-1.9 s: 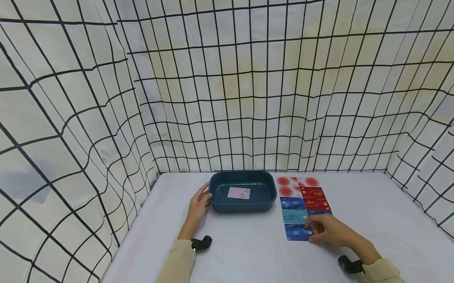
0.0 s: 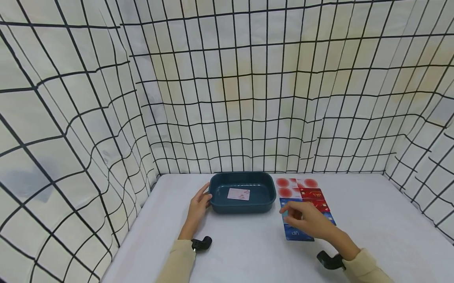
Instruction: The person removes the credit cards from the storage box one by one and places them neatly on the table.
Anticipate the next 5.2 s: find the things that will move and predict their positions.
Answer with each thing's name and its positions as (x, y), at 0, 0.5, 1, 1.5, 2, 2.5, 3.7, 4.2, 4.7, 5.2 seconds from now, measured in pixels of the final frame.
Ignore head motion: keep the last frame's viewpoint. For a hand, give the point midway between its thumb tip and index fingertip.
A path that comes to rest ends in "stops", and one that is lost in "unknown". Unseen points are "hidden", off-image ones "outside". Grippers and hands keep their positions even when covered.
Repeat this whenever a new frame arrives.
right hand: (273, 216) (241, 196) (229, 188) (231, 188) (233, 192) (235, 195) (233, 194) (233, 193) stops

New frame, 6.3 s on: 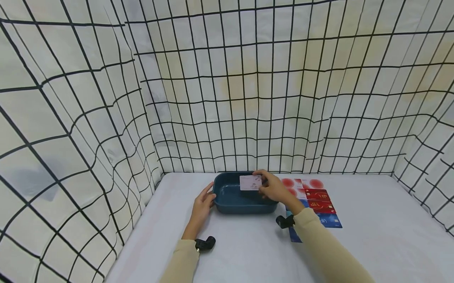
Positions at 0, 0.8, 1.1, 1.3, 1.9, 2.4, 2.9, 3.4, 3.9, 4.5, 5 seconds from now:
pale pink floral card: (251, 182) (270, 190) (282, 195) (290, 197) (312, 209) (324, 223) (332, 230) (334, 234) stops
right hand: (247, 181) (269, 186) (281, 191) (289, 194) (311, 206) (322, 219) (329, 225) (332, 230) (333, 232) (330, 237) (329, 235)

